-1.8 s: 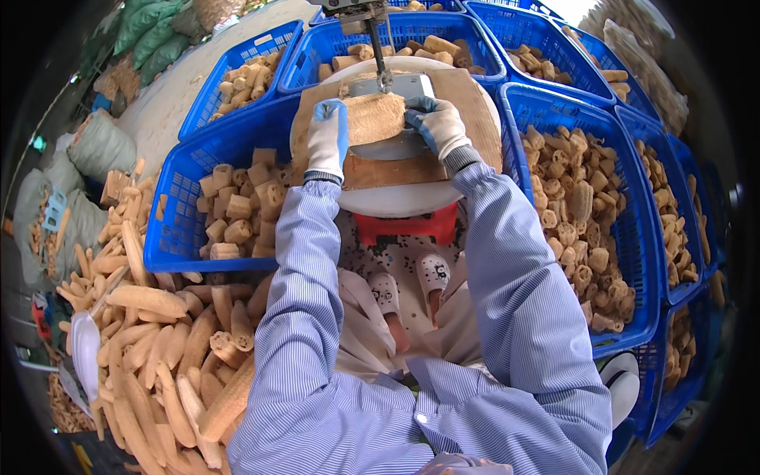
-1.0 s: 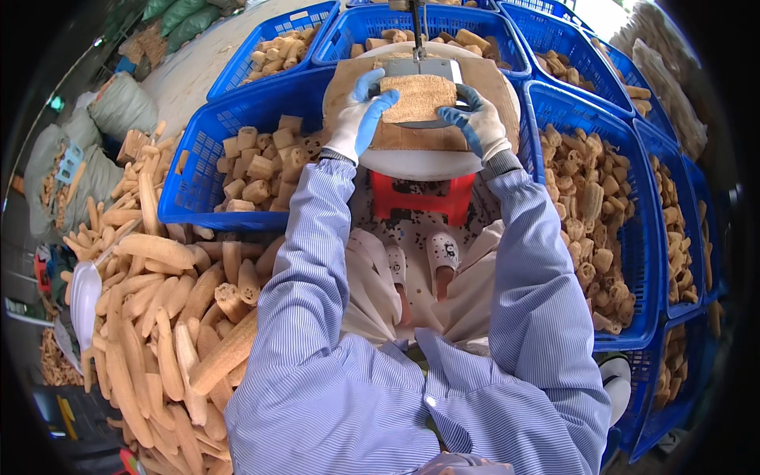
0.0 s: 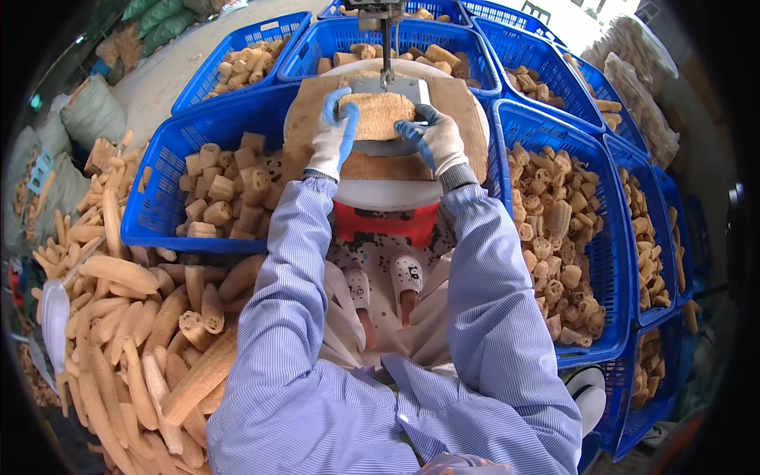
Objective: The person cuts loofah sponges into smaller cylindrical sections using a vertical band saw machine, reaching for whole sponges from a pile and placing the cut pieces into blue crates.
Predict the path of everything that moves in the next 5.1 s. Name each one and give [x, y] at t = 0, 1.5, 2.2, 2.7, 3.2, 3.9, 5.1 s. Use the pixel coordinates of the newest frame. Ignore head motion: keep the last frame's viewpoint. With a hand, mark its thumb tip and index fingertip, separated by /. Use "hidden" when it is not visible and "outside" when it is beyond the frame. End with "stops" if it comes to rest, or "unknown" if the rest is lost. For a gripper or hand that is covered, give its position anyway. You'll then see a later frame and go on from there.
short thick loofah section: [375, 116] [376, 103] [378, 98] [343, 102] [210, 161] [223, 212] [223, 212]
long curved loofah: hidden hidden hidden hidden hidden [241, 282] [442, 202]
left hand: [357, 105]/[351, 91] [370, 95]/[345, 84] [364, 78]/[348, 81] [318, 89]/[333, 89] [172, 195]/[200, 178] [287, 266]/[267, 255] [338, 230]/[317, 175]
right hand: [399, 128]/[412, 111] [400, 107]/[407, 93] [404, 89]/[407, 98] [444, 89]/[440, 93] [597, 213]/[592, 200] [524, 175]/[513, 162] [504, 185]/[510, 154]

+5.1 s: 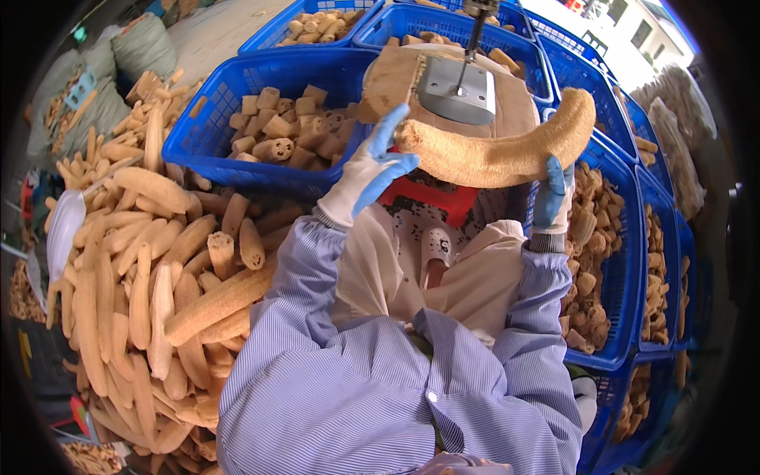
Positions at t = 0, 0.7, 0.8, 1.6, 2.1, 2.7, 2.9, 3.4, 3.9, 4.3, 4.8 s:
long curved loofah: [505, 159] [504, 106] [504, 106] [505, 101] [501, 97] [499, 87] [501, 87] [500, 85] [498, 85] [499, 84] [520, 90]
left hand: [419, 157]/[406, 112] [453, 114]/[449, 96] [452, 113]/[448, 97] [456, 95]/[452, 87] [448, 90]/[445, 82] [450, 88]/[446, 79] [449, 82]/[446, 78] [449, 85]/[446, 77] [448, 81]/[446, 75] [445, 78]/[441, 72] [426, 84]/[417, 79]
right hand: [554, 159]/[559, 141] [477, 132]/[481, 97] [477, 130]/[481, 95] [487, 120]/[490, 84] [481, 114]/[484, 79] [482, 105]/[485, 72] [478, 103]/[486, 75] [480, 103]/[485, 75] [478, 101]/[486, 74] [480, 98]/[487, 77] [490, 106]/[500, 78]

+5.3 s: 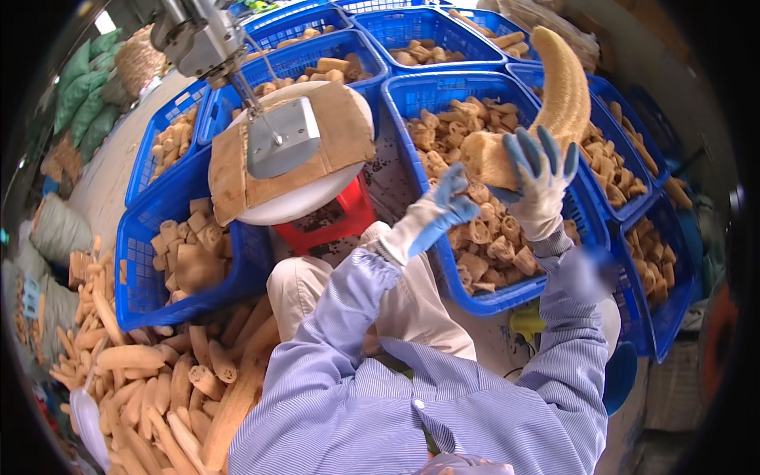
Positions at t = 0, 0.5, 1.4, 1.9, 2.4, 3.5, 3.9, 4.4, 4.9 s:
long curved loofah: [556, 125] [365, 116] [301, 108] [300, 110] [293, 117] stops
left hand: [474, 208]/[460, 165] [307, 201]/[278, 158] [261, 151]/[247, 139] [257, 134]/[251, 135] [247, 127]/[252, 133] [274, 148]/[253, 130] [270, 141]/[250, 128] stops
right hand: [491, 182]/[506, 136] [378, 142]/[414, 86] [296, 104]/[308, 90] [294, 88]/[308, 81] [283, 84]/[304, 88] [297, 138]/[283, 101] [303, 126]/[288, 97] [298, 125]/[289, 100] [296, 124]/[287, 99]

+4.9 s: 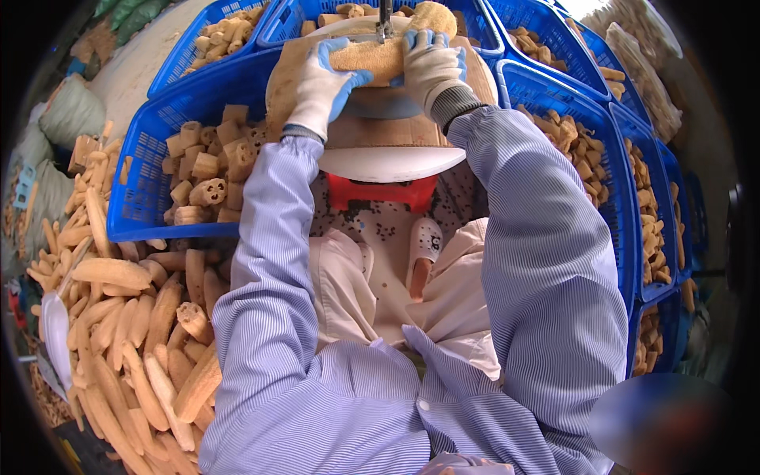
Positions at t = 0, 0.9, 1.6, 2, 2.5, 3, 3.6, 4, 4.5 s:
long curved loofah: [406, 53] [407, 50] [417, 43] [425, 41] [473, 81] [437, 91] [420, 71] [419, 66] [423, 61]
cylindrical loofah section: hidden hidden hidden [295, 65] [195, 90] hidden hidden hidden hidden
left hand: [368, 74]/[344, 45] [368, 64]/[343, 41] [365, 58]/[337, 37] [262, 59]/[288, 54] [189, 134]/[226, 122] [390, 116]/[379, 100] [377, 92]/[365, 81] [373, 82]/[367, 74] [373, 78]/[367, 74]
right hand: [409, 65]/[409, 32] [406, 64]/[413, 30] [402, 58]/[417, 24] [415, 66]/[419, 34] [461, 120]/[478, 74] [431, 129]/[424, 56] [415, 98]/[409, 48] [413, 91]/[406, 42] [410, 87]/[408, 37]

